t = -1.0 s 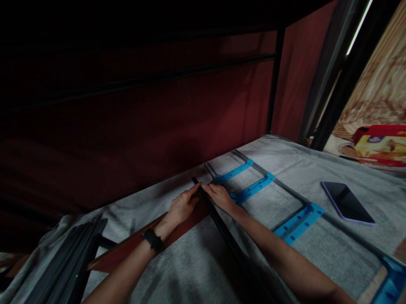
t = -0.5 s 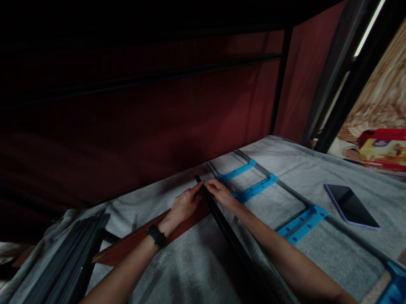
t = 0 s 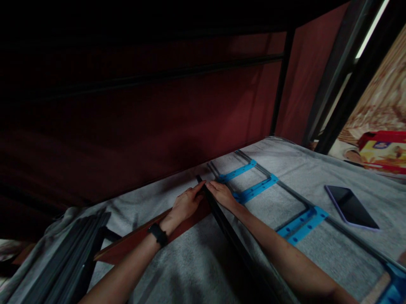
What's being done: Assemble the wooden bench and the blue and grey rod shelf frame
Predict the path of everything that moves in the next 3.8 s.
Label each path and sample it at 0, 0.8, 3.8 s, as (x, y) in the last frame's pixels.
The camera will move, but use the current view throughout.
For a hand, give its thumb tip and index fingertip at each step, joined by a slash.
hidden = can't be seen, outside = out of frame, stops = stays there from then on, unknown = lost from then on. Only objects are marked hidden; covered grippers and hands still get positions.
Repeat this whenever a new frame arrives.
wooden bench with black metal sides: (179, 243) (179, 242) (169, 254)

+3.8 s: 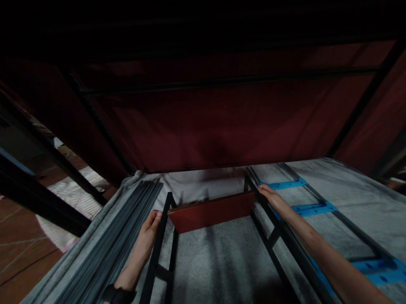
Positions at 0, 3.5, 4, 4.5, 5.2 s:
wooden bench with black metal sides: (214, 232) (214, 243) (223, 279) hidden hidden
right hand: (256, 188)/(259, 193) (253, 180)/(253, 187) (294, 184)/(289, 190) unknown

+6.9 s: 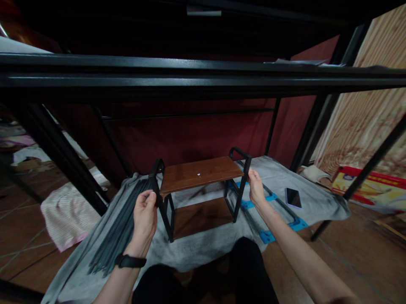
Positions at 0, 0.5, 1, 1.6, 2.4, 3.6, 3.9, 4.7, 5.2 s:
left hand: (156, 192)/(153, 192) (152, 193)/(150, 195) (151, 194)/(150, 194) (151, 197)/(150, 195) (149, 194)/(149, 193) (159, 187)/(153, 179) (161, 187)/(156, 180) (158, 190)/(152, 182) (142, 197)/(136, 188)
right hand: (250, 169)/(247, 174) (246, 170)/(246, 174) (247, 169)/(247, 175) (246, 169)/(247, 176) (245, 169)/(246, 175) (246, 163)/(241, 163) (245, 164)/(239, 164) (238, 173)/(238, 168) (241, 178)/(242, 170)

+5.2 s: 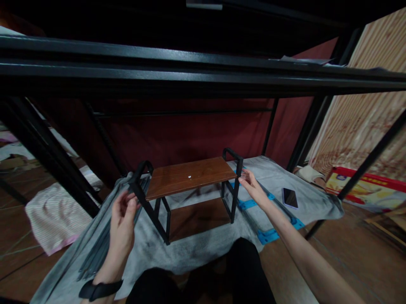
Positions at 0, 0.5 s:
left hand: (136, 200)/(129, 190) (118, 192)/(123, 193)
right hand: (240, 179)/(241, 171) (251, 169)/(250, 171)

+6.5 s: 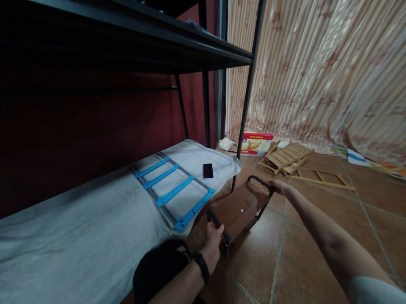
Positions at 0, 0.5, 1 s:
wooden bench with black metal sides: (237, 215) (229, 212) (231, 215)
left hand: (230, 224)/(221, 225) (225, 228)/(216, 231) (227, 234)/(223, 231)

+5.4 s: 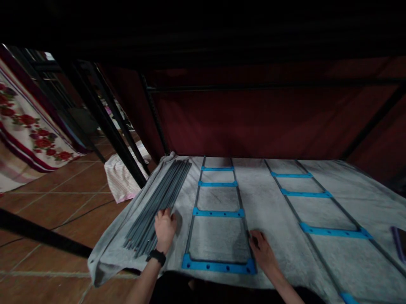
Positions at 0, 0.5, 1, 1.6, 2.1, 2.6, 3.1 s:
long grey rod: hidden hidden (259, 194) (299, 149) (294, 132) (297, 135) (299, 136)
left hand: (174, 216)/(173, 212) (168, 216)/(167, 213) (230, 229)/(232, 226) (196, 209)/(195, 206) stops
right hand: (252, 240)/(249, 234) (263, 247)/(257, 240) (243, 205)/(242, 205) (262, 173)/(265, 183) (250, 174)/(256, 185) (250, 176)/(255, 188) (247, 181)/(252, 192)

